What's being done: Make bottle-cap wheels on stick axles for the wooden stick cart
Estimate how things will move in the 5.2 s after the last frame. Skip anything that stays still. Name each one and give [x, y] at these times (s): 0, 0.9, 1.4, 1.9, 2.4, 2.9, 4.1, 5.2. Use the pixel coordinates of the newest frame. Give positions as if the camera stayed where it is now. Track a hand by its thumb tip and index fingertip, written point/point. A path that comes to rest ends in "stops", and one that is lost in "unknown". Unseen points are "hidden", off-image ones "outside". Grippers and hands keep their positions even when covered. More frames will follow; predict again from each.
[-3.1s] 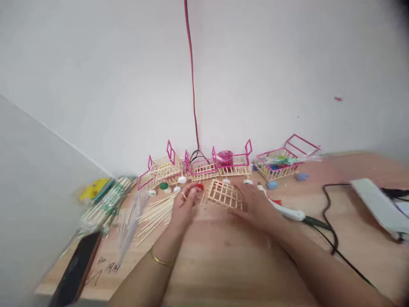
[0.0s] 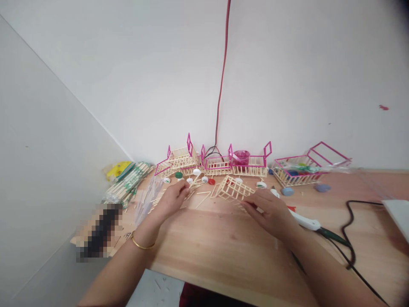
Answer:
wooden stick cut down to axle length: [190, 185] [250, 196] [233, 212] [231, 207] [229, 206] [228, 204] [225, 211] [236, 190]
left hand: [189, 188]/[189, 191] [245, 210]/[240, 213] [238, 202]/[235, 207] [234, 199]/[233, 204] [233, 198]/[232, 203] [231, 197]/[231, 203] [230, 199]/[232, 203] [234, 200]/[233, 202]
right hand: [246, 203]/[244, 205] [254, 190]/[255, 195] [256, 188]/[254, 184] [250, 195]/[244, 191] [245, 201]/[234, 192] [246, 202]/[234, 189] [242, 204]/[229, 190] [280, 177]/[278, 173]

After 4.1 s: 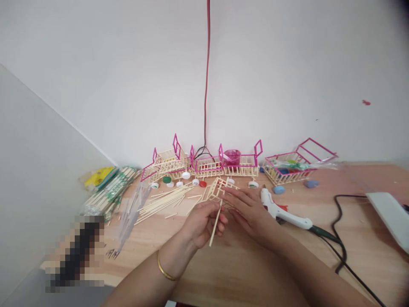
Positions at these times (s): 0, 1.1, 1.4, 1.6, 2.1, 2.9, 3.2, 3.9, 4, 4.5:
wooden stick cut down to axle length: [217, 218] [228, 194] [231, 200] stops
white hot glue gun: [284, 214] [284, 214] [284, 214] [284, 214] [292, 207] [338, 217] [338, 223] stops
dark green-handled cutters: [288, 242] [288, 242] [288, 242] [288, 242] [288, 242] [288, 242] [288, 242] [267, 240] [265, 235] [265, 235]
short wooden stick: hidden hidden [318, 299] [318, 299] [318, 299] [318, 299] [318, 299] [318, 299] [281, 266] [282, 262]
left hand: [221, 204]/[224, 209] [226, 205]/[225, 207] [227, 209]/[227, 210] stops
right hand: [234, 209]/[220, 195] [272, 180]/[270, 175] [325, 177]/[325, 173] [293, 207]/[286, 200] [305, 218]/[294, 210] [346, 228]/[348, 229] [309, 234]/[315, 221] [278, 242]/[283, 230] [284, 246]/[289, 248] [297, 246]/[298, 251]

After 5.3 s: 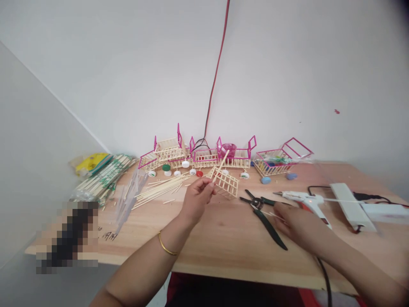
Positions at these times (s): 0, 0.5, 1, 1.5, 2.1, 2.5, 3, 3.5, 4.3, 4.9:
wooden stick cut down to axle length: [217, 171] [201, 162] [191, 160] [220, 174] [231, 186] [238, 198] [240, 200] [241, 217] [243, 232] [232, 199]
dark green-handled cutters: [259, 206] [259, 206] [259, 206] [261, 208] [262, 206] [243, 210] [242, 212] [247, 225] [249, 236] [252, 222]
short wooden stick: [269, 214] [233, 222] hidden hidden hidden hidden hidden hidden hidden hidden
left hand: [215, 182]/[214, 185] [201, 175]/[201, 175] [191, 172]/[191, 170] [216, 187]/[216, 185] [227, 194]/[227, 197] [235, 204]/[234, 208] [236, 206]/[235, 211] [240, 231]/[250, 202] [248, 247]/[266, 230] [237, 220]/[243, 194]
right hand: [276, 215]/[281, 221] [239, 220]/[241, 226] [225, 208]/[221, 196] [266, 217]/[268, 200] [265, 221]/[257, 195] [251, 226]/[238, 200] [250, 226]/[239, 208] [255, 239]/[237, 214] [251, 241]/[238, 231] [258, 231]/[245, 209]

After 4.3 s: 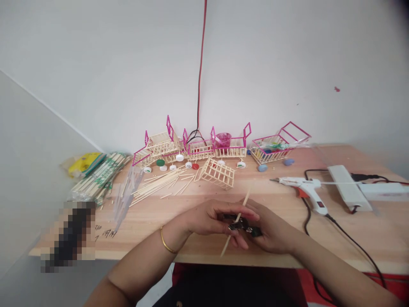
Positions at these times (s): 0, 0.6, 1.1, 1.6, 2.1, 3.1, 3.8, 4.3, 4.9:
wooden stick cut down to axle length: [236, 223] [225, 190] [229, 192] [223, 191] [232, 192] [238, 183] stops
cut-off wooden stick piece: hidden [224, 214] [223, 209] [213, 217] [217, 201] [233, 187] [209, 181] [227, 174] [184, 173]
dark green-handled cutters: [243, 225] [247, 211] [265, 193] [269, 193] stops
left hand: [240, 237]/[259, 219] [230, 211]/[236, 184] [232, 200]/[234, 195] [228, 198]/[234, 191] [219, 185]/[220, 182] [235, 199]/[233, 204] [212, 174]/[211, 182] [223, 186]/[220, 193] [182, 179]/[178, 187]
right hand: [247, 229]/[233, 221] [253, 219]/[240, 199] [257, 197]/[268, 182] [242, 197]/[234, 191] [230, 196]/[226, 199] [234, 185]/[233, 192] [235, 186]/[230, 187] [236, 184]/[230, 184] [236, 183]/[232, 183]

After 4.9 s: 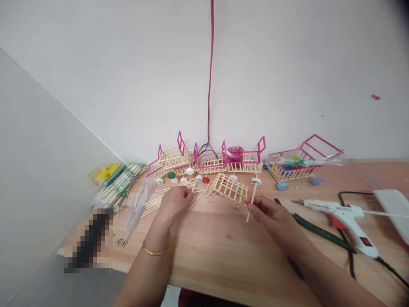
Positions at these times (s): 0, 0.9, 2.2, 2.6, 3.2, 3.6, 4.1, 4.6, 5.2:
wooden stick cut down to axle length: [251, 203] [244, 214] [238, 220] [236, 220] [239, 218] [239, 222] stops
cut-off wooden stick piece: [194, 187] [189, 205] [235, 218] [233, 219] hidden hidden hidden hidden hidden
left hand: [191, 194]/[187, 201] [191, 210]/[192, 206] [239, 227]/[239, 226] [235, 222]/[237, 225] [183, 187]/[186, 187] [176, 197]/[179, 197] [168, 190]/[171, 190] [160, 181]/[161, 181] [168, 191]/[170, 191]
right hand: [248, 204]/[244, 203] [242, 214]/[239, 214] [233, 230]/[229, 229] [233, 229]/[231, 231] [237, 226]/[236, 230] stops

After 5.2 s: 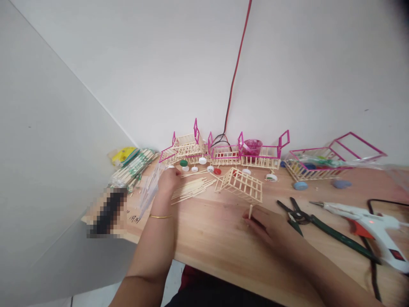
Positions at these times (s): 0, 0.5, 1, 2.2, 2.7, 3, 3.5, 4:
long wooden stick: hidden hidden hidden [200, 159] [241, 193] [250, 201] [253, 202] [254, 201]
left hand: [179, 177]/[181, 177] [181, 179]/[180, 180] [185, 176]/[186, 179] [199, 166]/[200, 159] [244, 191]/[239, 190] [253, 210]/[252, 207] [257, 215]/[255, 216] [255, 213]/[255, 215]
right hand: [248, 219]/[248, 224] [248, 219]/[247, 224] [248, 218]/[247, 223] [250, 214]/[248, 217] [245, 221]/[240, 222] [247, 217]/[242, 218] stops

